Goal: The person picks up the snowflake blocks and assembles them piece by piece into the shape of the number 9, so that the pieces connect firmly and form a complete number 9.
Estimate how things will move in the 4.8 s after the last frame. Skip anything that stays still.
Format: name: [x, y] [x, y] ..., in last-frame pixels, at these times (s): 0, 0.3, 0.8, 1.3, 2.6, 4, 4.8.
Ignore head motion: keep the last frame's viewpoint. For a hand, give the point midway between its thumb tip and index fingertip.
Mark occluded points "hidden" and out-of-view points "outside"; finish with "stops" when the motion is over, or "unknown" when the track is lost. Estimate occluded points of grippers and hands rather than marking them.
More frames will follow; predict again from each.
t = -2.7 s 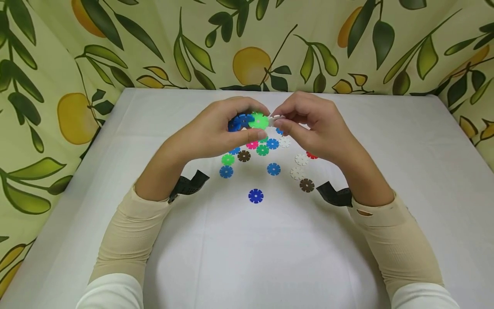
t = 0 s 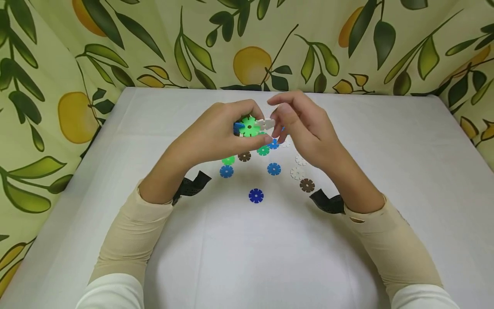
multicolored snowflake block chain: [245, 128] [235, 118] [234, 136] [229, 137] [228, 154] [241, 152] [245, 132]
white snowflake block: [265, 124] [257, 110] [257, 106] [256, 103] [256, 118] [247, 119] [245, 135]
dark blue snowflake block: [256, 196] [256, 196] [256, 195] [270, 152] [269, 119] [262, 117] [261, 137]
left hand: [265, 136] [263, 124] [258, 108] [260, 100] [259, 110] [271, 122] [267, 140]
right hand: [272, 115] [259, 171] [257, 202] [277, 158] [276, 120] [273, 121] [275, 174]

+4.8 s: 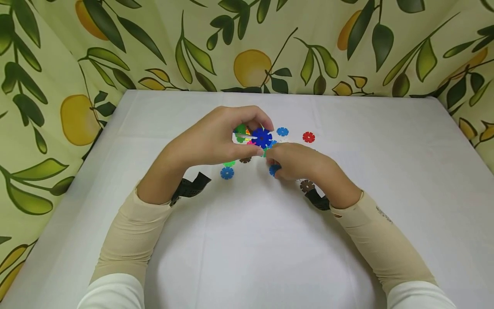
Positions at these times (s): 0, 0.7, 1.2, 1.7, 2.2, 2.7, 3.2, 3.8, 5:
multicolored snowflake block chain: [245, 134] [240, 124] [240, 122] [244, 126] [241, 127] [238, 124] [245, 119] [227, 137] [228, 145]
white snowflake block: [245, 136] [245, 123] [244, 119] [246, 125] [244, 125] [224, 93] [221, 96] hidden hidden
dark blue snowflake block: [262, 138] [259, 123] [259, 119] [262, 126] [260, 126] [242, 83] hidden hidden hidden
blue snowflake block: [275, 170] [278, 121] [277, 116] [274, 120] [272, 120] [254, 68] [228, 60] [239, 84] [248, 95]
brown snowflake block: [306, 185] [306, 185] [306, 185] [306, 185] [306, 185] [306, 185] [306, 185] [306, 185] [275, 172]
white snowflake block: [298, 173] [298, 173] [298, 173] [298, 173] [298, 173] [298, 173] [298, 173] [298, 173] [265, 167]
left hand: [268, 142] [267, 127] [266, 123] [270, 129] [267, 129] [249, 83] [232, 68] [237, 87] [247, 96]
right hand: [275, 175] [282, 125] [278, 123] [280, 123] [276, 124] [268, 125] [282, 115] [290, 164] [278, 176]

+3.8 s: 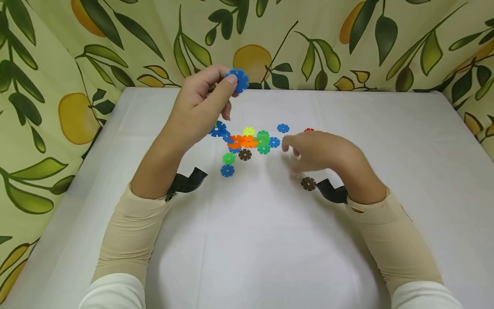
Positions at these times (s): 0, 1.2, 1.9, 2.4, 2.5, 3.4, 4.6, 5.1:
multicolored snowflake block chain: [226, 136] [227, 143] [231, 149] [232, 156] [232, 157] [236, 158] [256, 133] [267, 127]
blue snowflake block: [237, 81] [247, 92] [250, 95] [259, 104] [260, 104] [263, 112] [220, 78] [233, 88]
brown snowflake block: [308, 184] [275, 170] [276, 123] [277, 110] [278, 110] [271, 117] [240, 64] [238, 71]
white snowflake block: [298, 173] [265, 165] hidden hidden hidden hidden [263, 165] [263, 165]
left hand: [236, 84] [246, 93] [254, 94] [263, 99] [261, 101] [263, 110] [239, 65] [238, 63]
right hand: [291, 161] [279, 174] [284, 130] [281, 116] [281, 116] [280, 121] [289, 94] [303, 79]

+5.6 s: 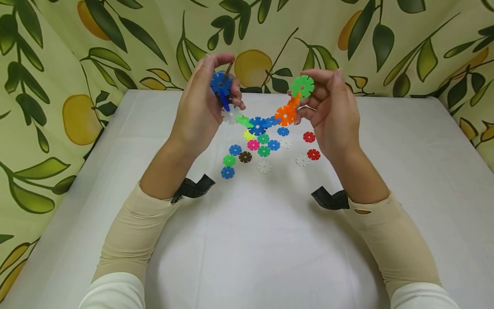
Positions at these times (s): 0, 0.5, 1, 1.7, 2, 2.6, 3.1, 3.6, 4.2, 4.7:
multicolored snowflake block chain: [259, 125] [258, 127] [260, 131] [263, 139] [261, 145] [257, 157] [256, 160] [244, 141] [239, 153] [233, 171]
white snowflake block: [230, 114] [230, 116] [233, 118] [237, 125] hidden hidden hidden hidden hidden [222, 148]
dark blue snowflake block: [225, 101] [226, 104] [229, 106] [236, 116] hidden hidden hidden hidden hidden hidden
blue snowflake block: [221, 83] [224, 87] [226, 88] [233, 91] [247, 109] [254, 121] [253, 118] [241, 121] [236, 121] [234, 114]
brown snowflake block: [229, 68] [232, 71] [233, 76] [246, 85] [264, 101] [271, 121] [270, 112] [256, 113] [252, 118] [250, 113]
white snowflake block: [264, 167] [264, 167] [267, 171] [306, 96] [298, 102] [286, 116] [288, 105] [269, 106] [266, 112] [263, 106]
white snowflake block: [302, 160] [302, 160] [302, 160] [302, 160] [302, 160] [302, 160] [302, 160] [302, 160] [300, 159] [294, 127]
left hand: [227, 58] [228, 60] [234, 64] [257, 82] [272, 103] [279, 123] [278, 116] [269, 116] [267, 122] [265, 117]
right hand: [312, 75] [264, 171] [270, 175] [311, 94] [307, 96] [290, 113] [291, 100] [299, 136] [304, 161] [296, 129]

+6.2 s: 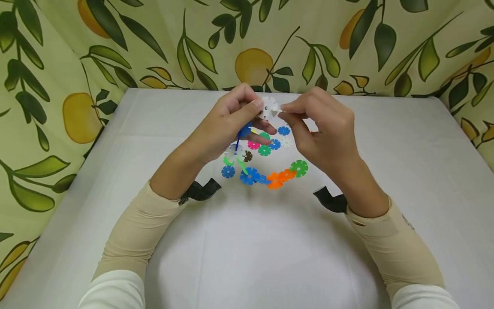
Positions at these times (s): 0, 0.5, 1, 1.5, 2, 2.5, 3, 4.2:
multicolored snowflake block chain: [249, 174] [268, 158] [262, 144] [256, 162] stops
dark blue snowflake block: [237, 144] [249, 150] hidden hidden hidden hidden hidden hidden
white snowflake block: [267, 108] [258, 117] [255, 121] [256, 121] [257, 122] [258, 126] [257, 127] hidden
white snowflake block: [276, 111] [272, 116] [269, 121] [272, 122] [272, 123] [273, 128] [271, 128] [260, 115]
red snowflake block: [314, 155] [314, 155] [314, 155] [311, 150] [290, 123] [290, 127] [287, 125] [275, 109]
left hand: [266, 107] [281, 119] [275, 125] [278, 127] [279, 126] [279, 131] [280, 132] [274, 115]
right hand: [285, 110] [282, 113] [313, 148] [314, 147] [299, 123] [296, 127] [292, 121] [309, 135]

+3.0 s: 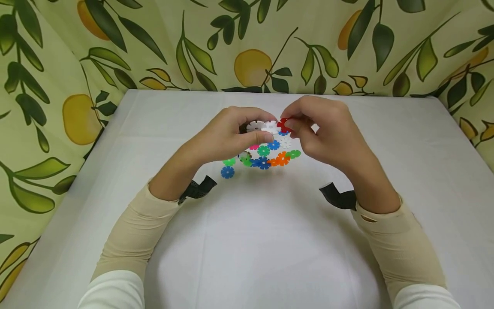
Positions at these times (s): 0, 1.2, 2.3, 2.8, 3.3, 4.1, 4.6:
multicolored snowflake block chain: [256, 161] [257, 162] [272, 160] [270, 163] [268, 171] [265, 159] [275, 143]
white snowflake block: hidden hidden hidden [255, 163] [254, 171] [248, 157] [276, 143]
dark blue snowflake block: hidden hidden [250, 149] [250, 152] [250, 159] [241, 147] [265, 143]
blue snowflake block: hidden hidden [243, 139] hidden hidden [235, 136] [253, 143]
white snowflake block: [269, 128] [257, 116] hidden hidden hidden hidden hidden
red snowflake block: [284, 125] [272, 109] [267, 87] [272, 94] [273, 102] [258, 82] [242, 101]
red snowflake block: hidden [308, 135] [302, 93] [292, 98] [287, 106] [278, 83] [256, 92]
left hand: [278, 132] [272, 115] [268, 98] [274, 105] [277, 111] [259, 92] [262, 93]
right hand: [290, 121] [308, 135] [314, 90] [300, 99] [295, 102] [303, 83] [299, 89]

